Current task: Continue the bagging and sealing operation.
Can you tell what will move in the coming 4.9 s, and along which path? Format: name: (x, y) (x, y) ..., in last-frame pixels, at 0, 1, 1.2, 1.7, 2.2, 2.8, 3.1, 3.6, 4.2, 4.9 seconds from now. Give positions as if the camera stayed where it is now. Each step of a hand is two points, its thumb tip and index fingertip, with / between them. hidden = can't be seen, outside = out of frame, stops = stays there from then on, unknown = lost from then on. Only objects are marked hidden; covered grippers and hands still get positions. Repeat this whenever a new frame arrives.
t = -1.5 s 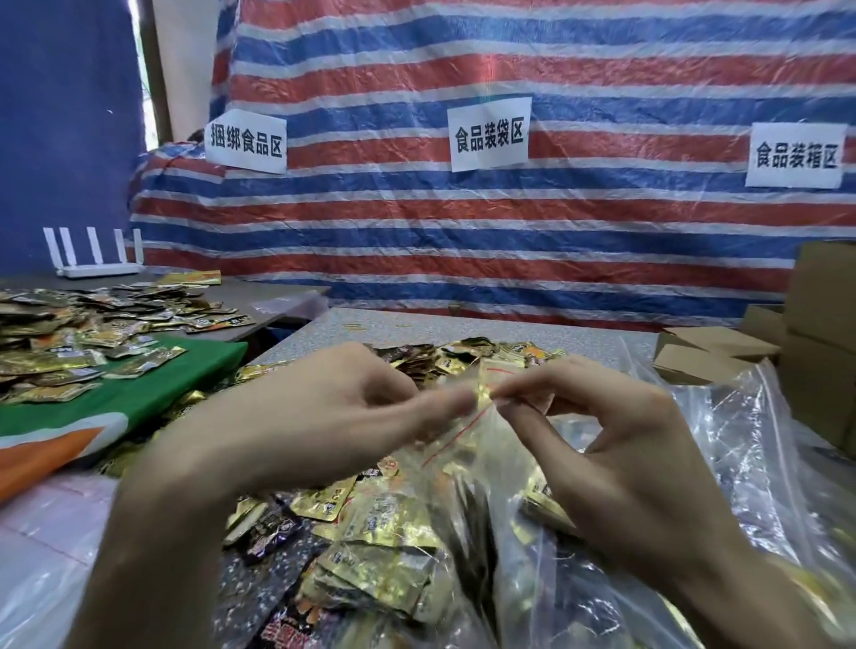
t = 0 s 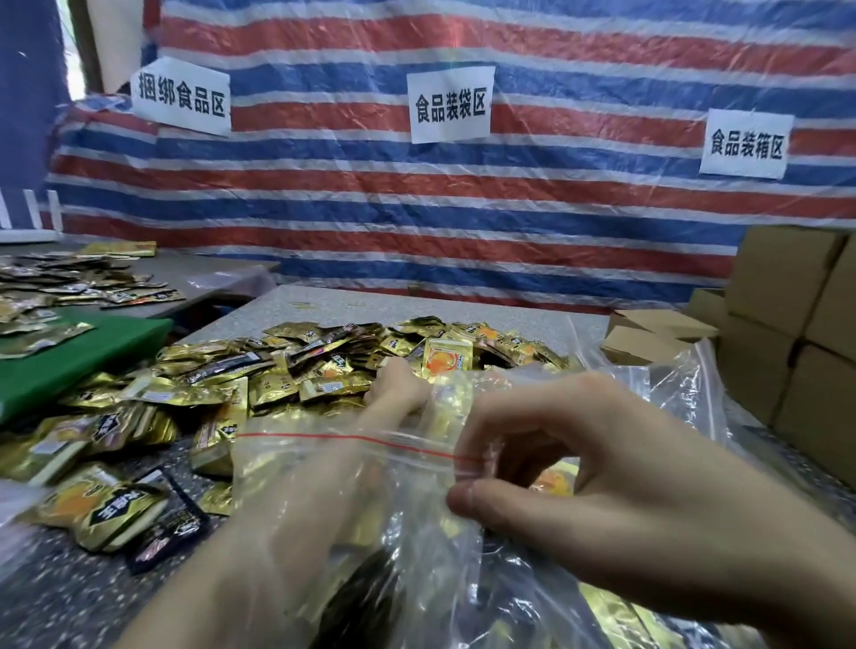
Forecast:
clear zip bag: (361, 549) (288, 600) (277, 614) (277, 636) (286, 597) (265, 560) (259, 565) (252, 562) (227, 578) (236, 611)
bundle of golden snack packets: (361, 602) outside outside outside outside outside outside outside outside outside
bundle of golden snack packets: (444, 364) (243, 289) (234, 388) (276, 572) (229, 594) (204, 593) (198, 599) (192, 586) (157, 624) outside
left hand: (423, 382)/(409, 381) (151, 229)/(137, 163) (261, 316)/(248, 239) (362, 439)/(367, 383) (238, 507)/(257, 499) (169, 431)/(203, 389) (145, 414)/(180, 378) (106, 407)/(146, 395) (274, 436)/(272, 425) (320, 471)/(305, 473)
right hand: (443, 489)/(469, 494) (409, 504)/(412, 515) (396, 500)/(407, 520) (375, 518)/(380, 525) (373, 488)/(402, 482) (405, 453)/(418, 446) (441, 427)/(417, 443) (436, 426)/(417, 397) (262, 473)/(293, 364) (294, 466)/(301, 475)

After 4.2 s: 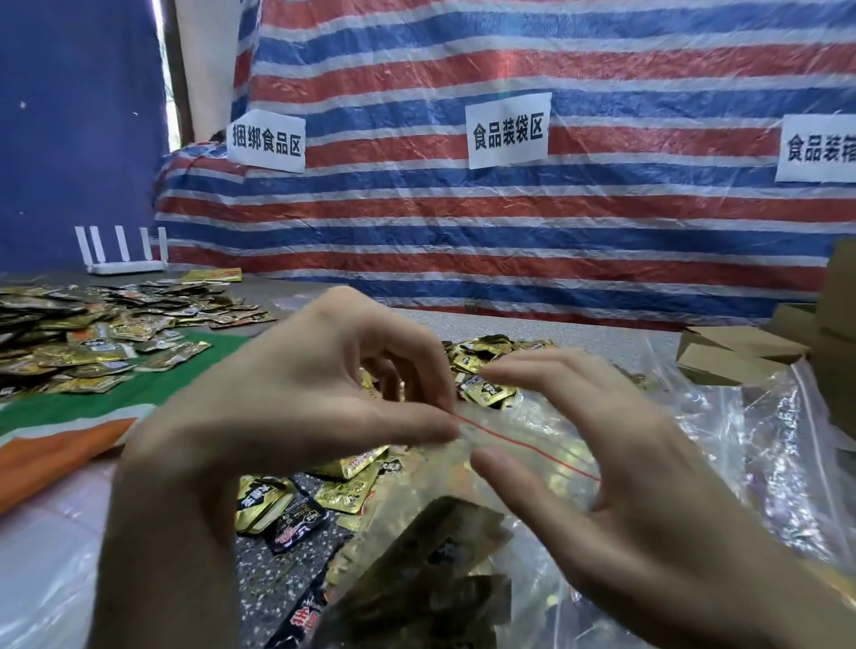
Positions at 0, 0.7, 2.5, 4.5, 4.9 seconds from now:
clear zip bag: (448, 535) (458, 558) (441, 494) (581, 628) outside
bundle of golden snack packets: (461, 609) (480, 620) hidden hidden hidden
bundle of golden snack packets: (408, 562) (433, 584) (435, 548) hidden hidden
left hand: (468, 434)/(462, 426) (508, 461)/(487, 464) (332, 355)/(334, 344) (541, 544)/(540, 540) (198, 522)/(182, 502)
right hand: (472, 460)/(462, 381) (484, 457)/(488, 465) (570, 436)/(569, 434) (531, 506)/(512, 497) (515, 509)/(492, 490)

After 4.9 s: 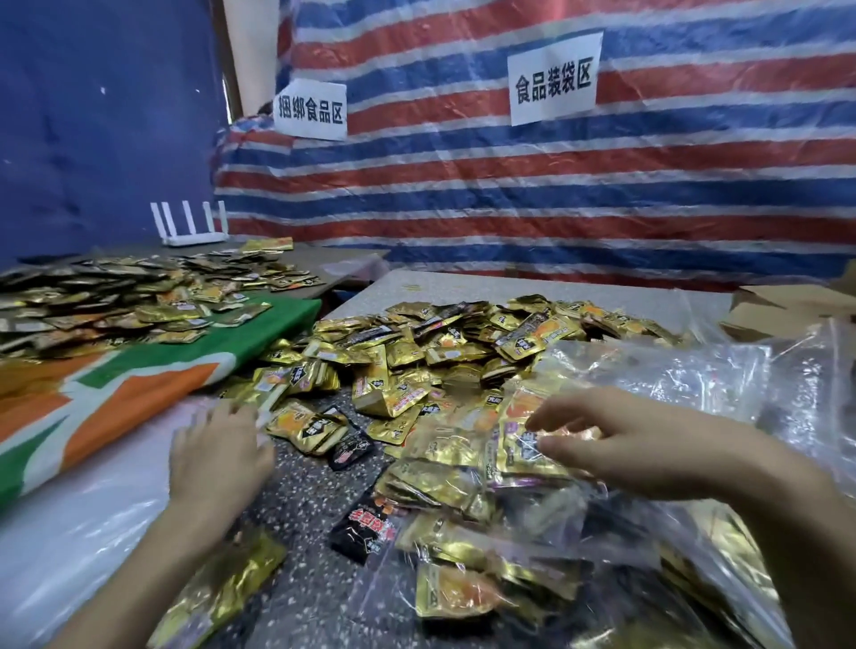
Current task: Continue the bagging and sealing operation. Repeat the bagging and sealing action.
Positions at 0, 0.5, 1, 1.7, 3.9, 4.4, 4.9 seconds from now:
clear zip bag: hidden (151, 520) (132, 534) (466, 489) hidden hidden (497, 375)
left hand: (270, 442)/(257, 427) (176, 476)/(165, 485) (177, 409)/(164, 451) (571, 358)/(558, 354) unknown
right hand: (528, 432)/(511, 419) (527, 435)/(506, 426) (529, 442)/(509, 434) (559, 303)/(543, 376) unknown

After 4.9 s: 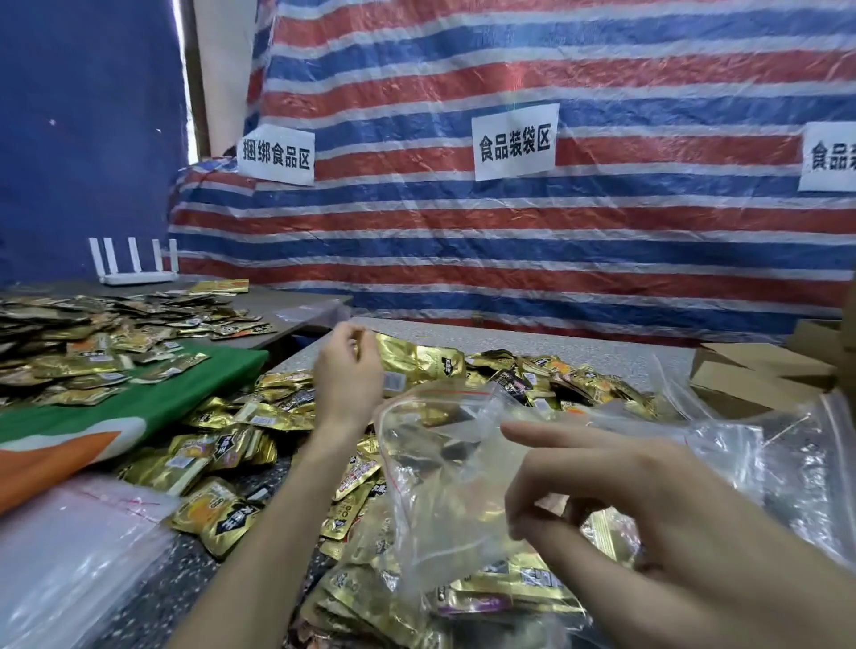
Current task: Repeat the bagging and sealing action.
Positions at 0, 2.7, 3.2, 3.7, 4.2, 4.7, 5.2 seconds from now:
clear zip bag: (455, 488) hidden (411, 536) (405, 598) (403, 621) (420, 642) (410, 602)
bundle of golden snack packets: (408, 364) hidden (358, 614) outside outside outside outside
bundle of golden snack packets: hidden hidden hidden (359, 314) (419, 437) outside outside
left hand: (372, 334)/(382, 345) (293, 443)/(295, 416) (293, 414)/(281, 400) (345, 280)/(343, 291) (464, 408)/(417, 413) (424, 494)/(413, 511) (325, 450)/(333, 441)

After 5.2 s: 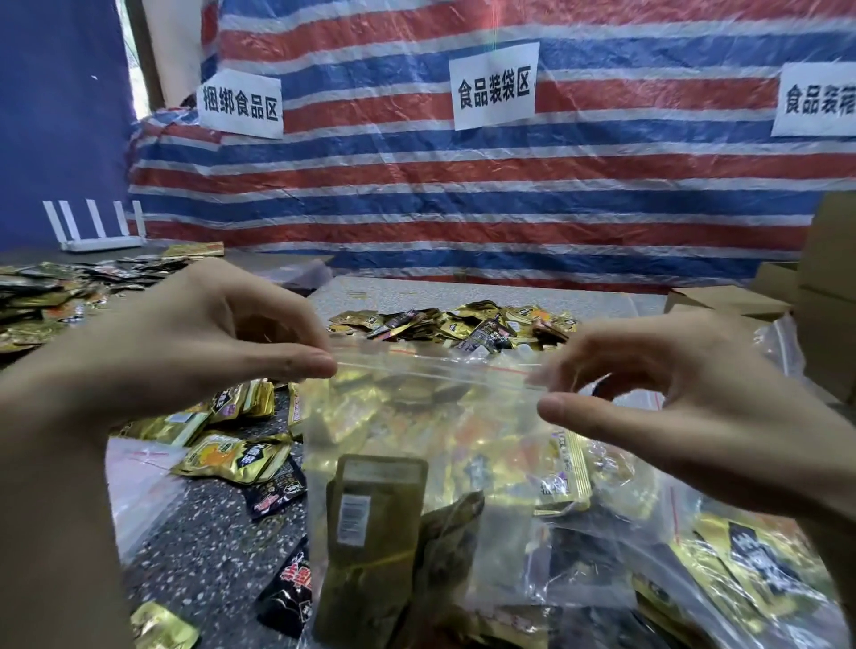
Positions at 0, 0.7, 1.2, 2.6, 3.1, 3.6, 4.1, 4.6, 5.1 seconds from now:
clear zip bag: (421, 488) (412, 483) (419, 487) (440, 499) (404, 471) (389, 454) (331, 382) (466, 456) (441, 527)
bundle of golden snack packets: (370, 549) (358, 540) (361, 551) (382, 566) (339, 529) (328, 502) (282, 438) hidden hidden
bundle of golden snack packets: (441, 562) (434, 557) (472, 573) (481, 592) (444, 552) (420, 525) (351, 451) (382, 484) (420, 524)
left hand: (339, 371)/(341, 369) (315, 361)/(324, 357) (391, 373)/(384, 371) (399, 365)/(391, 385) (314, 332)/(305, 338) (284, 312)/(278, 318) (277, 229)/(286, 259) (594, 511)/(586, 511) (508, 456)/(503, 465)
right hand: (540, 409)/(543, 411) (535, 381)/(529, 355) (474, 393)/(472, 320) (479, 402)/(478, 418) (506, 393)/(511, 412) (534, 395)/(528, 404) (542, 349)/(545, 386) (550, 341)/(550, 371) (486, 398)/(468, 404)

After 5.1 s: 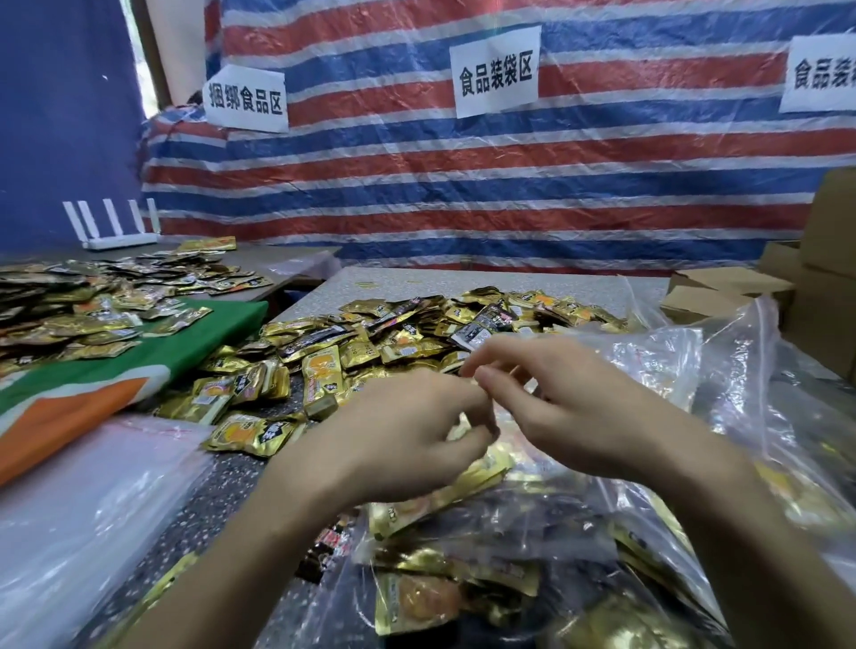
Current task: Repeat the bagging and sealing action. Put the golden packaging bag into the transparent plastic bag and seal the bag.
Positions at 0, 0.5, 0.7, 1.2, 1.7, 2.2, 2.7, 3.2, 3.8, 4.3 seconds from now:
clear zip bag: hidden outside outside outside (156, 541) (410, 540) (446, 441) (460, 405) (359, 401) (368, 431)
left hand: (496, 422)/(492, 431) (172, 489)/(144, 498) (106, 513)/(116, 522) (127, 500)/(89, 521) (259, 378)/(249, 408) (478, 475)/(440, 483) (497, 368)/(467, 397) (460, 362)/(450, 385) (388, 321)/(384, 337) (294, 350)/(298, 359)
right hand: (475, 371)/(460, 377) (438, 421)/(438, 405) (436, 421)/(437, 410) (436, 431)/(433, 424) (447, 377)/(451, 396) (461, 371)/(483, 428) (505, 359)/(502, 389) (519, 350)/(547, 367) (444, 411)/(445, 415) (477, 374)/(476, 377)

